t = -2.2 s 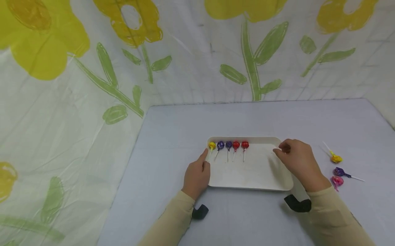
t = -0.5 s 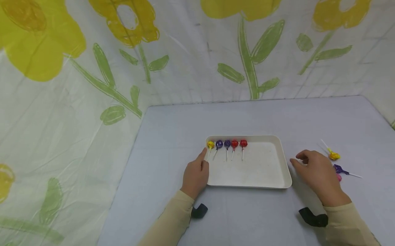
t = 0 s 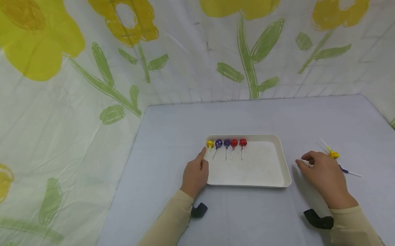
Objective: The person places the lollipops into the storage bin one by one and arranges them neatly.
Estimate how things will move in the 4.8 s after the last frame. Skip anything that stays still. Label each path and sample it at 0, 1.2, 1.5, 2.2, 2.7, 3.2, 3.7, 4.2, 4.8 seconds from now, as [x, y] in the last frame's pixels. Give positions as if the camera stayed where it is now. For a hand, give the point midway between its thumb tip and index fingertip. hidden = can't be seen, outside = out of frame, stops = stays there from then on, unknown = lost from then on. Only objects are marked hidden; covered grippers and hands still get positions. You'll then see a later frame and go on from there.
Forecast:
pink lollipop: hidden hidden hidden [336, 176] [335, 176] [333, 173] [325, 168] [317, 163] [306, 157]
right hand: [297, 162] [319, 169] [325, 171] [329, 176] [330, 175] [328, 173] [319, 168] [311, 164] [300, 157]

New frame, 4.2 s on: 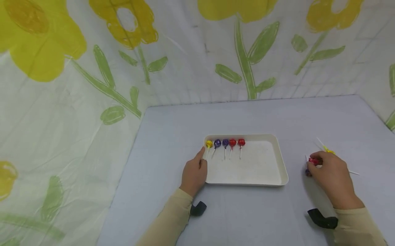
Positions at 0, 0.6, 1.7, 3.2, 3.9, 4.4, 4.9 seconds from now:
pink lollipop: [314, 161] [303, 155] [285, 146] [267, 142] [260, 139] [255, 138] [250, 139]
right hand: [307, 162] [297, 155] [280, 148] [263, 142] [257, 141] [252, 141] [247, 142]

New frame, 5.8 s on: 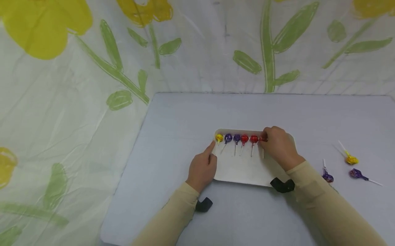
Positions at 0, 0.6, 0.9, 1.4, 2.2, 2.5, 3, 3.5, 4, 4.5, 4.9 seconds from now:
right hand: [260, 142] [259, 142] [259, 142] [264, 141] [276, 142] [280, 141] [289, 142] [300, 143] [307, 148] [317, 155] [320, 164]

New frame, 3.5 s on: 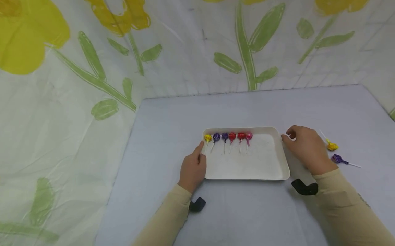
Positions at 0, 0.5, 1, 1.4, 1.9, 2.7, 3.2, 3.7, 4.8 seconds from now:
purple lollipop: [310, 165] [310, 165] [310, 165] [310, 165] [314, 162] [309, 164] [306, 163] [302, 154] [283, 141]
right hand: [283, 136] [290, 140] [299, 146] [303, 154] [304, 163] [305, 166] [303, 166] [297, 158] [279, 143]

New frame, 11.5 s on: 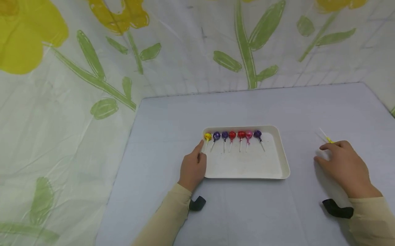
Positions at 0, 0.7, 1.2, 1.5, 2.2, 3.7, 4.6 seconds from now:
purple lollipop: hidden [339, 157] [338, 157] [339, 157] [334, 154] [282, 132] [272, 131]
right hand: [318, 155] [335, 159] [335, 160] [336, 160] [332, 156] [277, 135] [268, 135]

